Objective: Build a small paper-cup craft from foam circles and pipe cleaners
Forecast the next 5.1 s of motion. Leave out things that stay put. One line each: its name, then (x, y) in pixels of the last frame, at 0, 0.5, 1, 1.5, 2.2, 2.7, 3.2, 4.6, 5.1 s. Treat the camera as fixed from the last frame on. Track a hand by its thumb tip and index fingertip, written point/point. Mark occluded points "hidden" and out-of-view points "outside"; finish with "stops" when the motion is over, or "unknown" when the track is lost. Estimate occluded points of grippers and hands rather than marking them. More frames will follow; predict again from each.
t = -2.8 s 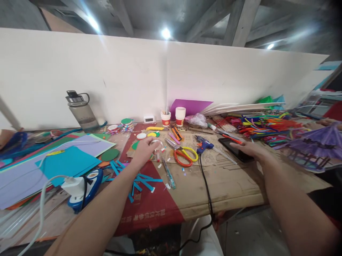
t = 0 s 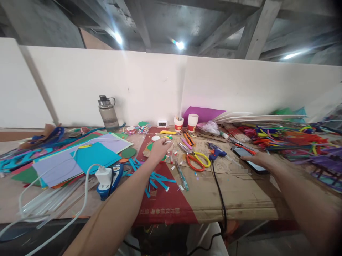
white paper cup base: (168, 145) (166, 142) (170, 141) (178, 142) (164, 139) (159, 137) (160, 134) (163, 136) (163, 136)
red and yellow scissors: (193, 157) (193, 157) (193, 157) (193, 157) (190, 157) (188, 148) (187, 154) (186, 157) (185, 156)
left hand: (172, 142)/(172, 145) (170, 137)/(168, 139) (170, 134)/(168, 138) (182, 147)/(177, 137) (167, 136)/(164, 136) (162, 134)/(160, 135) (161, 134)/(162, 133) (166, 136)/(166, 135) (166, 136)/(167, 134)

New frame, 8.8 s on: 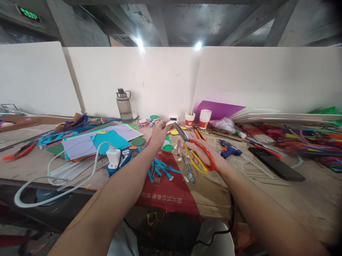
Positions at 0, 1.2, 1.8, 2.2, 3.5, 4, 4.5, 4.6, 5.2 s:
red and yellow scissors: (192, 147) (194, 147) (193, 147) (193, 146) (193, 147) (193, 146) (191, 148) (192, 147) (208, 136)
left hand: (174, 124)/(173, 123) (174, 124)/(172, 123) (174, 123)/(172, 122) (174, 123)/(173, 123) (174, 124)/(173, 123) (174, 124)/(172, 123) (170, 123)/(169, 122) stops
right hand: (183, 143)/(189, 151) (185, 142)/(190, 152) (183, 144)/(190, 150) (184, 142)/(190, 152) (184, 141)/(189, 151) (185, 142)/(190, 151) (180, 145)/(184, 151) (180, 146)/(185, 150) (199, 132)/(203, 134)

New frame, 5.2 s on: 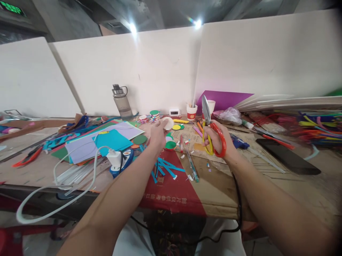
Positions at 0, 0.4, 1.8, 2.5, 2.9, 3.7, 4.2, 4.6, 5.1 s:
white paper cup base: (167, 124) (195, 139) (179, 128) (171, 124) stops
red and yellow scissors: (212, 132) (215, 130) (206, 138) (198, 138) stops
left hand: (169, 119)/(167, 120) (197, 139)/(198, 139) (182, 123)/(179, 128) (176, 119)/(174, 121) stops
right hand: (201, 128)/(206, 130) (206, 128)/(209, 130) (202, 135)/(199, 124) (198, 138)/(193, 129) (199, 140)/(192, 131) (198, 140)/(192, 132) stops

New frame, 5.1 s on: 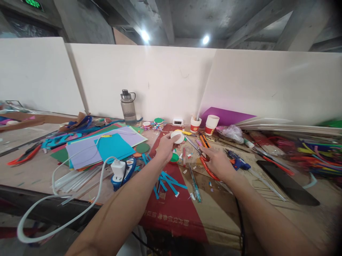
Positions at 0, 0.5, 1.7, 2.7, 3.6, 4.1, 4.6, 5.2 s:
white paper cup base: (177, 137) (176, 136) (178, 137) (177, 138) (180, 139) (190, 151) (193, 157) (192, 157)
red and yellow scissors: (203, 156) (202, 154) (202, 155) (202, 156) (204, 162) (207, 166) (210, 172) (210, 172)
left hand: (183, 135)/(181, 135) (181, 134)/(178, 133) (182, 134)/(179, 135) (183, 135)/(179, 135) (187, 138)/(182, 136) (197, 151)/(193, 149) (199, 153)/(196, 156) (199, 154)/(195, 154)
right hand: (204, 157)/(197, 149) (202, 155)/(197, 143) (202, 156)/(197, 146) (203, 156)/(197, 147) (204, 162)/(203, 157) (198, 150)/(194, 148) (201, 152)/(198, 155) (211, 146)/(209, 149)

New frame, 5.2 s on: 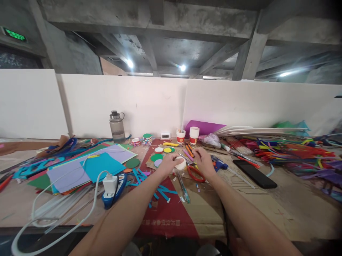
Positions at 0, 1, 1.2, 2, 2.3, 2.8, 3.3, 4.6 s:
white paper cup base: (180, 164) (179, 156) (182, 158) (182, 158) (183, 159) (185, 156) (171, 140) (161, 141)
green foam circle: (164, 168) (164, 168) (164, 168) (164, 168) (164, 168) (164, 168) (164, 168) (177, 152)
left hand: (185, 160)/(183, 161) (184, 158)/(180, 155) (186, 161)/(184, 159) (186, 158)/(181, 156) (185, 156)/(184, 156) (183, 154)/(184, 153) (166, 137)/(167, 139) (166, 142)/(163, 141)
right hand: (194, 151)/(193, 155) (187, 155)/(187, 153) (187, 158)/(186, 158) (183, 163)/(182, 155) (185, 158)/(184, 157) (188, 155)/(186, 154) (189, 154)/(188, 153) (175, 156)/(176, 146)

